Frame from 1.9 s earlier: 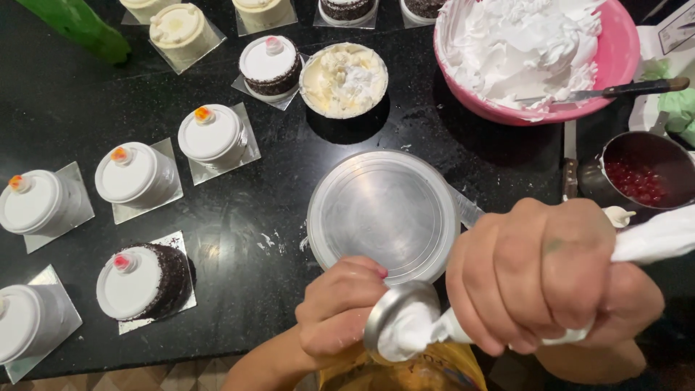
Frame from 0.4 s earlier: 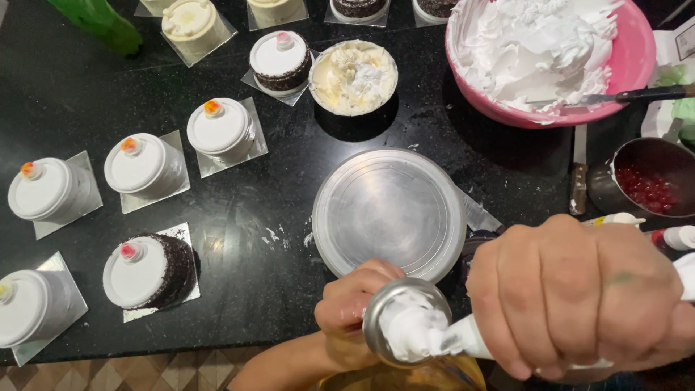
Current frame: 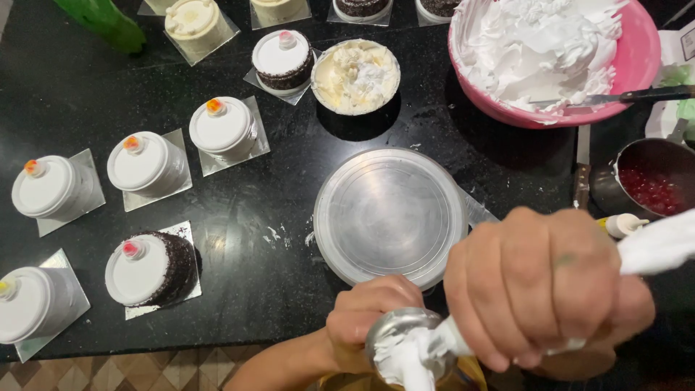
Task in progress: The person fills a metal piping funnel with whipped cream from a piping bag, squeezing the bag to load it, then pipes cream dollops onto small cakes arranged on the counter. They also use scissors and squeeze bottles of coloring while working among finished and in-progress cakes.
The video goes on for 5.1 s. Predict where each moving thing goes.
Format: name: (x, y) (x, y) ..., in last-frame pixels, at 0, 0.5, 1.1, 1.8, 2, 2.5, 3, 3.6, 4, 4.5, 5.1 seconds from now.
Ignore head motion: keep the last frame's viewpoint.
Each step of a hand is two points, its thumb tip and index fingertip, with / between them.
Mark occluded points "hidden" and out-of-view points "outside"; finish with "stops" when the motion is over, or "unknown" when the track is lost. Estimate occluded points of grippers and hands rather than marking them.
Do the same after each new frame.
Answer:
metal flower nail (funnel-like piping stand): (408, 345) (404, 314) (393, 297) (392, 273) (392, 270) (387, 269) (381, 264) (380, 263) (377, 263) (354, 247) (370, 255)
piping bag of white cream: (581, 277) (572, 337) (593, 286) (578, 302) (585, 290) (566, 276) (547, 267) (539, 258) (536, 241) (563, 264) (542, 264)
piped cream rose: hidden (408, 318) (400, 288) (396, 262) (394, 257) (389, 252) (381, 246) (376, 237) (373, 237) (347, 226) (365, 231)
left hand: (419, 353)/(415, 327) (420, 326)/(405, 307) (412, 300)/(417, 284) (396, 271)/(395, 264) (394, 272)/(395, 260) (390, 268)/(396, 260) (381, 270)/(390, 254) (386, 263)/(398, 259) (377, 264)/(395, 269) (364, 245)/(365, 238) (374, 254)/(386, 247)
right hand: (629, 287)/(585, 339) outside (665, 287)/(581, 321) (610, 335)/(538, 339) (641, 309)/(550, 320) (578, 293)/(535, 308) (549, 283)/(520, 300) (565, 274)/(510, 288) (537, 244)/(510, 265) (567, 280)/(536, 299) (548, 287)/(511, 292)

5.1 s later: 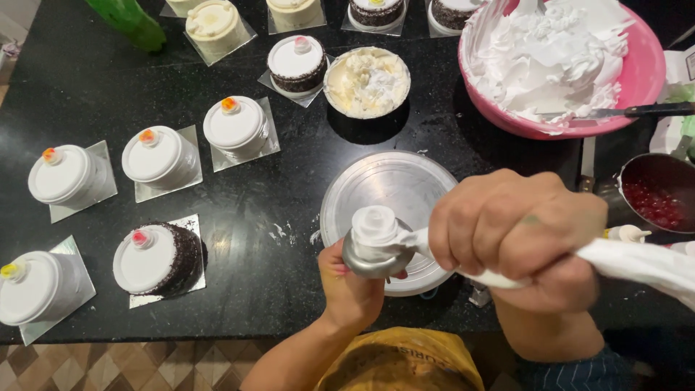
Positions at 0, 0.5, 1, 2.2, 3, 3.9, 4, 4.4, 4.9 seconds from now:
metal flower nail (funnel-like piping stand): (378, 249) (376, 247) (406, 282) (494, 276) (501, 280) (497, 288) (489, 287) (477, 281) (478, 284)
piping bag of white cream: (548, 252) (548, 244) (553, 186) (496, 217) stops
red coloring squeeze bottle: (675, 249) (675, 249) (675, 249) (655, 303) (652, 308) (649, 284) (648, 278) (641, 274) (641, 274)
yellow coloring squeeze bottle: (623, 234) (623, 234) (623, 234) (623, 234) (623, 234) (623, 234) (623, 234) (623, 234) outside
piped cream rose: (375, 226) (371, 222) (406, 279) (500, 276) (509, 280) (506, 288) (498, 285) (486, 278) (486, 282)
left hand: (383, 249)/(395, 242) (374, 245)/(383, 251) (400, 277)/(406, 270) (484, 279)/(495, 272) (494, 282)/(499, 274) (489, 291)/(498, 282) (486, 292)/(492, 281) (473, 283)/(474, 275) (474, 283)/(476, 277)
right hand: (554, 261)/(517, 275) (538, 243)/(514, 267) (507, 178)/(494, 184) (648, 323)/(661, 302) (677, 321)/(674, 304) (635, 274)/(656, 275) (632, 281)/(664, 286) (575, 241)/(595, 235) (645, 276)/(638, 257)

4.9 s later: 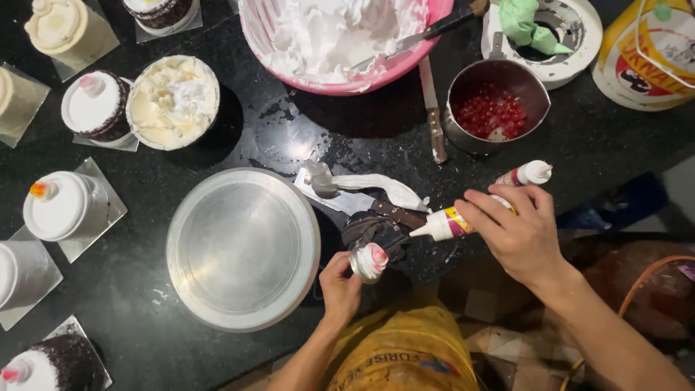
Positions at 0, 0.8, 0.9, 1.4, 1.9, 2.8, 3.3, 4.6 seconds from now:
metal flower nail (funnel-like piping stand): (366, 264) (373, 268) (371, 267) (364, 262) (355, 282) outside outside (91, 370)
yellow coloring squeeze bottle: (462, 219) (460, 226) (462, 226) (464, 228) (465, 181) (395, 232) stops
blue-handled scissors: hidden hidden hidden hidden hidden (391, 284) (229, 390) (173, 343)
piped cream rose: (372, 258) (380, 264) (378, 262) (371, 256) (358, 277) (143, 390) outside (89, 362)
left hand: (362, 265)/(362, 258) (369, 272)/(374, 265) (369, 269)/(372, 261) (365, 263)/(362, 258) (357, 280)/(355, 271) outside outside (93, 360)/(79, 352)
right hand: (475, 219)/(461, 205) (473, 218)/(461, 212) (475, 221)/(464, 215) (479, 226)/(465, 213) (450, 185)/(469, 172) (390, 290)/(389, 264) outside (215, 362)/(159, 347)

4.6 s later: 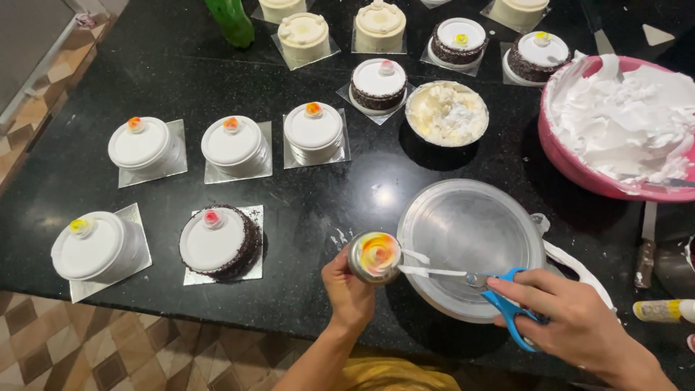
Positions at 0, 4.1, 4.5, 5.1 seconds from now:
metal flower nail (funnel-like piping stand): (375, 260) (153, 26) (206, 9) (252, 9)
blue-handled scissors: (483, 282) (135, 1) outside (306, 12)
piped cream rose: (378, 253) outside outside (324, 1)
left hand: (381, 254)/(377, 241) (152, 26)/(157, 23) (204, 10)/(212, 10) (252, 9)/(258, 11)
right hand: (507, 321)/(487, 278) (122, 7)/(136, 2) outside (290, 17)/(303, 15)

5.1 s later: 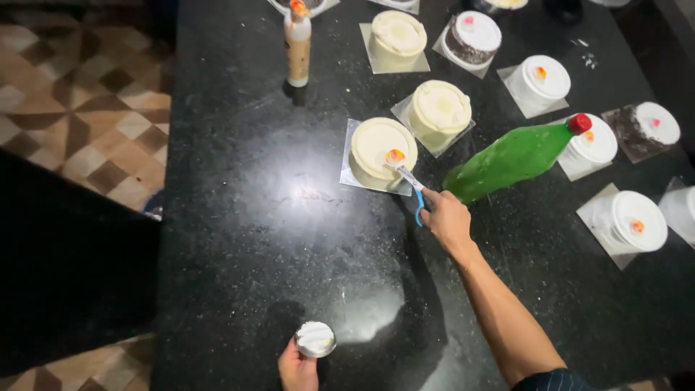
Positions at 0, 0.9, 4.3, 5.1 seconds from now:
metal flower nail (funnel-like piping stand): (315, 340) (317, 340) outside outside
blue-handled scissors: (416, 187) (403, 184) outside outside
piped cream rose: (395, 159) (381, 160) hidden outside
left hand: (317, 340)/(315, 327) (320, 341)/(315, 327) outside outside
right hand: (423, 214)/(425, 190) (412, 205)/(409, 185) outside outside

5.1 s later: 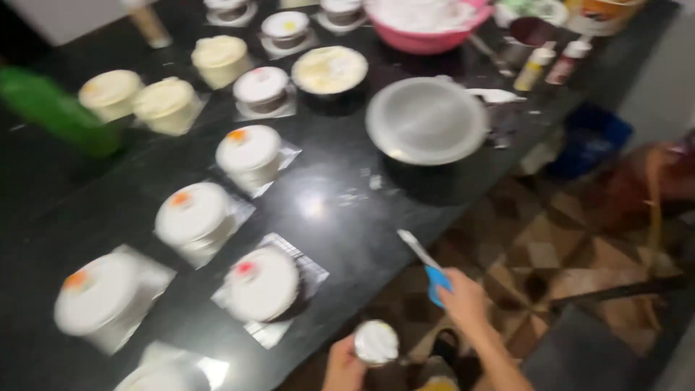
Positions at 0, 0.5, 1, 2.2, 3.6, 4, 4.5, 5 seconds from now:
metal flower nail (funnel-like piping stand): (376, 342) (440, 229) (485, 152) (503, 78) stops
piping bag of white cream: (491, 96) (491, 96) (464, 81) (485, 74) (479, 98) (480, 109) (485, 92) (471, 45)
blue-handled scissors: (431, 272) (433, 173) hidden hidden hidden hidden hidden hidden
dark-handled icing spatula: hidden outside outside outside outside outside (490, 4) outside
right hand: (440, 287)/(442, 271) (471, 164)/(470, 164) (506, 50)/(502, 46) (516, 27)/(499, 15) outside outside outside/(498, 9) outside

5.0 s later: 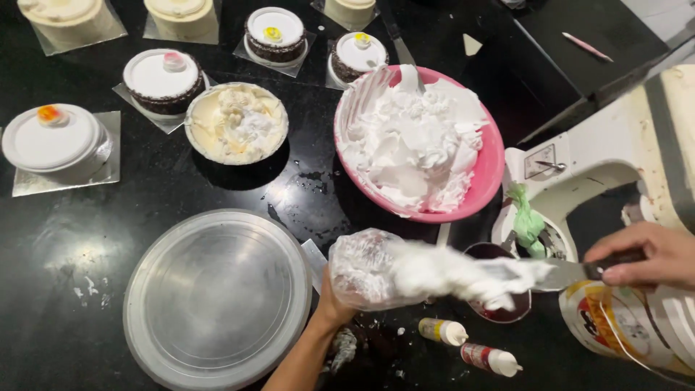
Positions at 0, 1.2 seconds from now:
piping bag of white cream: (375, 269) (428, 294)
dark-handled icing spatula: (565, 274) (473, 292)
left hand: (374, 280)/(371, 255) (411, 306)/(424, 277)
right hand: (610, 274)/(593, 261) (536, 304)/(534, 284)

